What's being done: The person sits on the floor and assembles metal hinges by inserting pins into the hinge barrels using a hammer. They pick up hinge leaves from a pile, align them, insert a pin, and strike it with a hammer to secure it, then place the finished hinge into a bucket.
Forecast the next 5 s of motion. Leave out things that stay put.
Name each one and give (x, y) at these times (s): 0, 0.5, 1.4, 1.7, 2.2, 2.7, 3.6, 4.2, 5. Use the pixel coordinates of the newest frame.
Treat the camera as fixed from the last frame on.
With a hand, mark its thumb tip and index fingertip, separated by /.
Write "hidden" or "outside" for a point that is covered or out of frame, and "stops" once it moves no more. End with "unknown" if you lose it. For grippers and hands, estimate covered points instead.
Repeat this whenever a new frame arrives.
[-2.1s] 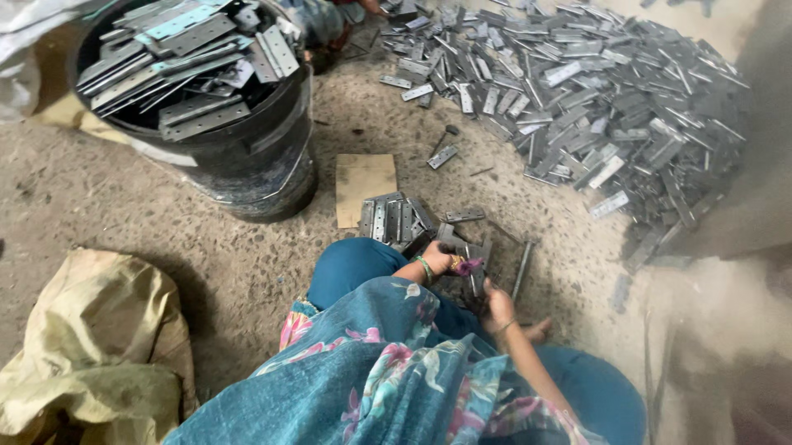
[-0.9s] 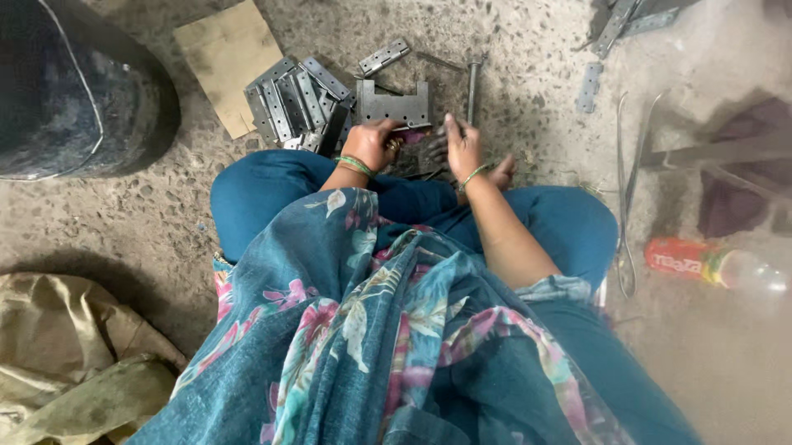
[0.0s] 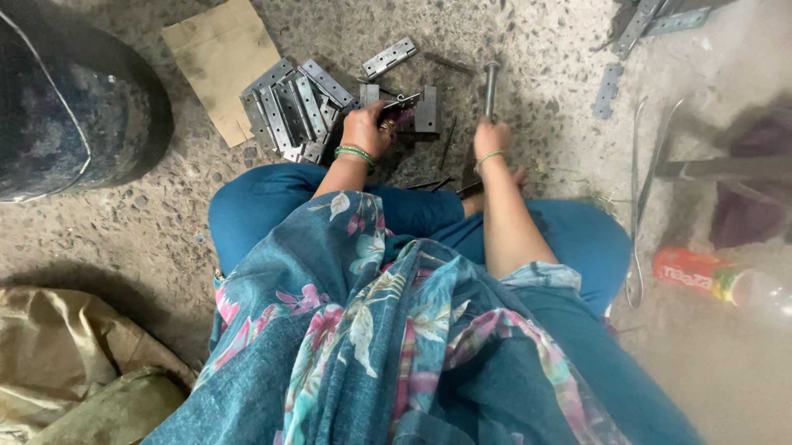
steel butt hinge: (398, 104) (405, 104) (400, 107) (404, 99) (301, 89) (312, 88) (307, 104) stops
steel butt hinge: (389, 57) (389, 57) (389, 57) (389, 57) (389, 57) (381, 65) (414, 95) (414, 140) (427, 137)
large steel bolt used as a hammer: (490, 94) (431, 93) (422, 97) (472, 79) (490, 88) (491, 95) stops
left hand: (393, 118)/(392, 102) (397, 120)/(396, 102) (395, 122)/(396, 102) (400, 114)/(396, 97) (305, 93)/(294, 90) (322, 101)/(302, 93) (399, 97)/(377, 87) (404, 105)/(405, 98) (418, 117)/(405, 85)
right hand: (481, 106)/(481, 119) (432, 134)/(432, 137) (429, 137)/(427, 151) (475, 109)/(468, 131) (481, 117)/(502, 98) (414, 81)/(398, 42) (443, 90)/(437, 93) (434, 137)/(426, 131) (459, 130)/(449, 127)

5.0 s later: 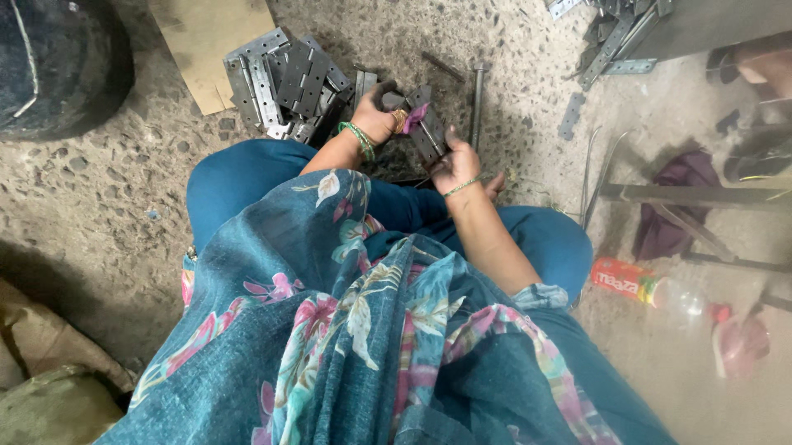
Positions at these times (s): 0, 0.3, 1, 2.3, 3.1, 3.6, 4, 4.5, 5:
steel butt hinge: (424, 127) (420, 118) (409, 94) hidden hidden hidden (297, 83) stops
steel butt hinge: hidden hidden hidden outside outside (420, 50) (429, 107) (414, 139) (409, 139)
left hand: (413, 107)/(402, 74) (403, 108)/(393, 71) (397, 87)/(383, 54) (309, 13)/outside (313, 33)/outside (327, 29)/(308, 5) (356, 55)/(344, 28) (397, 119)/(402, 97) (396, 121)/(395, 109)
right hand: (449, 127)/(439, 123) (453, 121)/(445, 117) (446, 103)/(444, 69) outside (360, 8)/outside (423, 67)/(428, 65) (424, 113)/(430, 119) (409, 127)/(405, 123) (403, 132)/(397, 136)

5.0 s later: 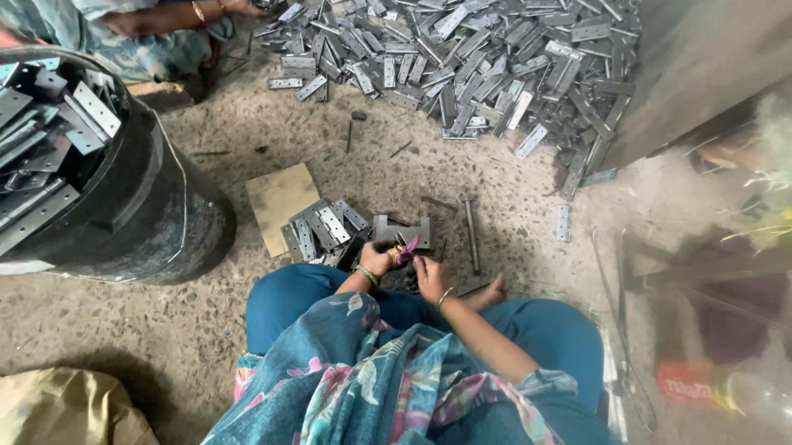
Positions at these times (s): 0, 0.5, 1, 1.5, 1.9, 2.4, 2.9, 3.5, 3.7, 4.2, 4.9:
steel butt hinge: (405, 251) (413, 255) (411, 235) (419, 244) (416, 237) (418, 240) (404, 240) (391, 233) (386, 235) (385, 235) (404, 250)
large steel bolt used as a hammer: (471, 234) (471, 234) (473, 231) (474, 231) (424, 244) (446, 257) (434, 261) (428, 253) (427, 252) (417, 244) (435, 237)
left hand: (405, 244)/(406, 237) (409, 246)/(409, 242) (413, 246)/(403, 222) (411, 255)/(405, 246) (412, 255)/(405, 247) (414, 257)/(400, 236) (407, 260)/(382, 237) (399, 243)/(372, 238) (401, 246)/(371, 239) (398, 249)/(377, 252) (401, 247)/(385, 243)
right hand: (412, 253)/(412, 257) (424, 252)/(423, 257) (472, 252)/(486, 243) (466, 242)/(480, 243) (429, 255)/(441, 255) (454, 270)/(468, 275) (446, 277)/(455, 276) (437, 267)/(447, 268) (434, 264)/(443, 264) (423, 260)/(436, 265) (441, 250)/(447, 262)

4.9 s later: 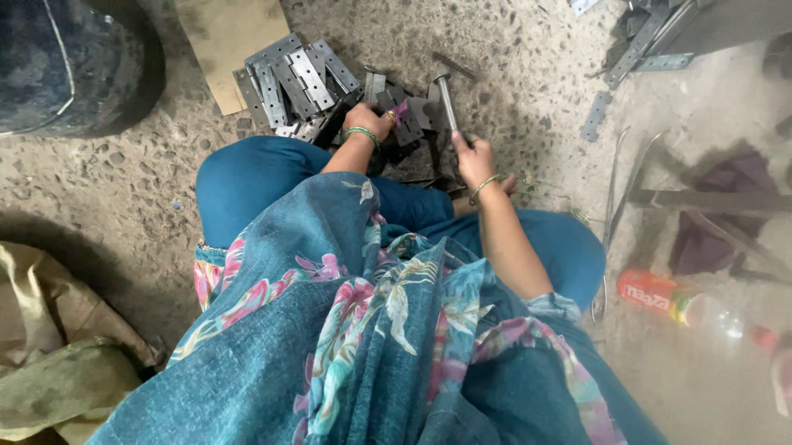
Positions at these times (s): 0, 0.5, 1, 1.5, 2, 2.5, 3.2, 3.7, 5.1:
steel butt hinge: (402, 116) (408, 81) (415, 107) (420, 107) (378, 64) (344, 51) (350, 68) stops
large steel bolt used as a hammer: (448, 106) (493, 84) (436, 102) (452, 100) (487, 102) (477, 99) (470, 119) stops
tan cardboard sheet: (233, 40) (233, 40) (233, 40) (233, 40) (233, 40) (233, 40) (238, 21) (233, 8) (201, 15)
left hand: (402, 113)/(380, 104) (406, 100)/(388, 69) (404, 116)/(402, 93) (408, 119)/(405, 95) (381, 78)/(371, 51) (351, 45)/(321, 31) (232, 16)/(219, 24) (217, 12)/(198, 27) (177, 23)/(135, 20)
right hand: (452, 126)/(456, 142) (492, 117)/(482, 128) (444, 131)/(447, 140) (453, 119)/(444, 136) (476, 107)/(488, 120) (451, 120)/(473, 98) (479, 161)/(482, 144) (471, 154)/(476, 138) (438, 161)/(443, 146)

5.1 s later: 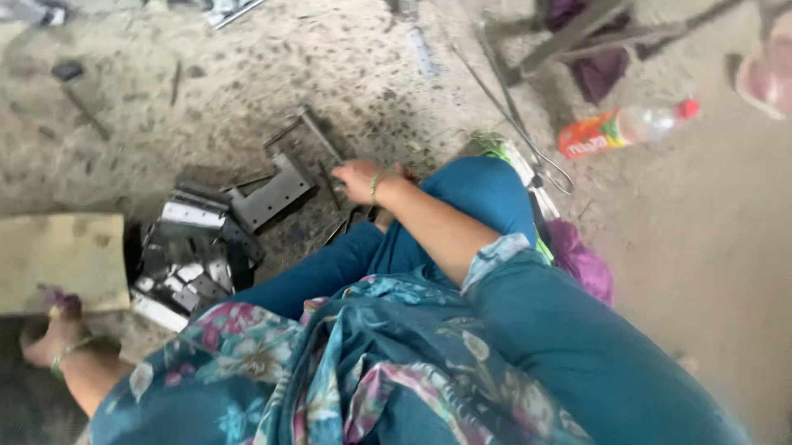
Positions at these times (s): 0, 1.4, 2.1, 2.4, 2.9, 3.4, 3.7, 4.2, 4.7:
tan cardboard sheet: (62, 262) (59, 243) (70, 250) stops
long hooked wire rod: (514, 121) (514, 121) (514, 121) (531, 134) (548, 154) (537, 144) (530, 138) (521, 134) (514, 122)
left hand: (48, 288)/(17, 316) (140, 230)/(99, 234) (152, 222)/(110, 228) (396, 140)/(441, 144) (407, 140)/(462, 151) (414, 137)/(472, 148) (417, 140)/(468, 145) (434, 140)/(473, 139) (288, 164)/(272, 147)
right hand: (339, 191)/(332, 176) (517, 152)/(529, 137) (511, 164)/(512, 156) (517, 179)/(527, 168) (526, 200)/(527, 191) (534, 170)/(536, 164) (548, 185)/(551, 166) (558, 194)/(563, 169) (563, 178)/(562, 171)

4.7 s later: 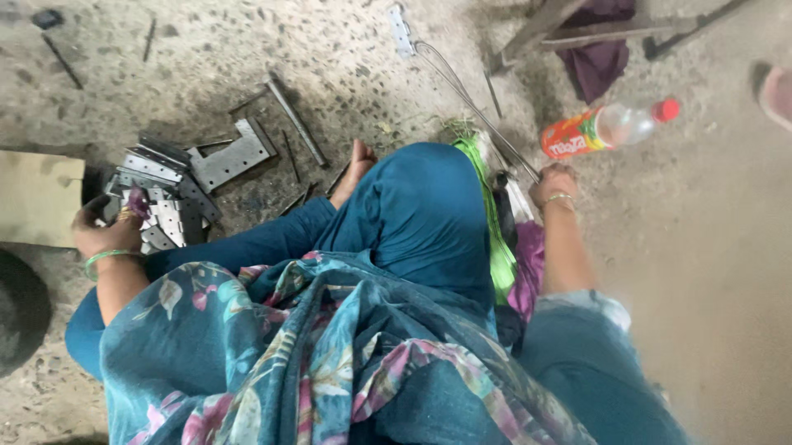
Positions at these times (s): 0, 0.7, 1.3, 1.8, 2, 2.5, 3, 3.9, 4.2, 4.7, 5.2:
long hooked wire rod: (480, 116) outside outside outside outside outside outside outside outside outside outside
left hand: (233, 132)/(226, 116) (191, 153)/(157, 140) (199, 161)/(174, 140) (202, 160)/(177, 134) (204, 157)/(179, 130) (205, 155)/(176, 132) (205, 160)/(176, 133) (202, 157)/(176, 130) stops
right hand: (541, 183)/(541, 175) (500, 90)/(502, 59) outside outside outside (407, 75)/(402, 31) outside outside (384, 65)/(368, 16) outside outside

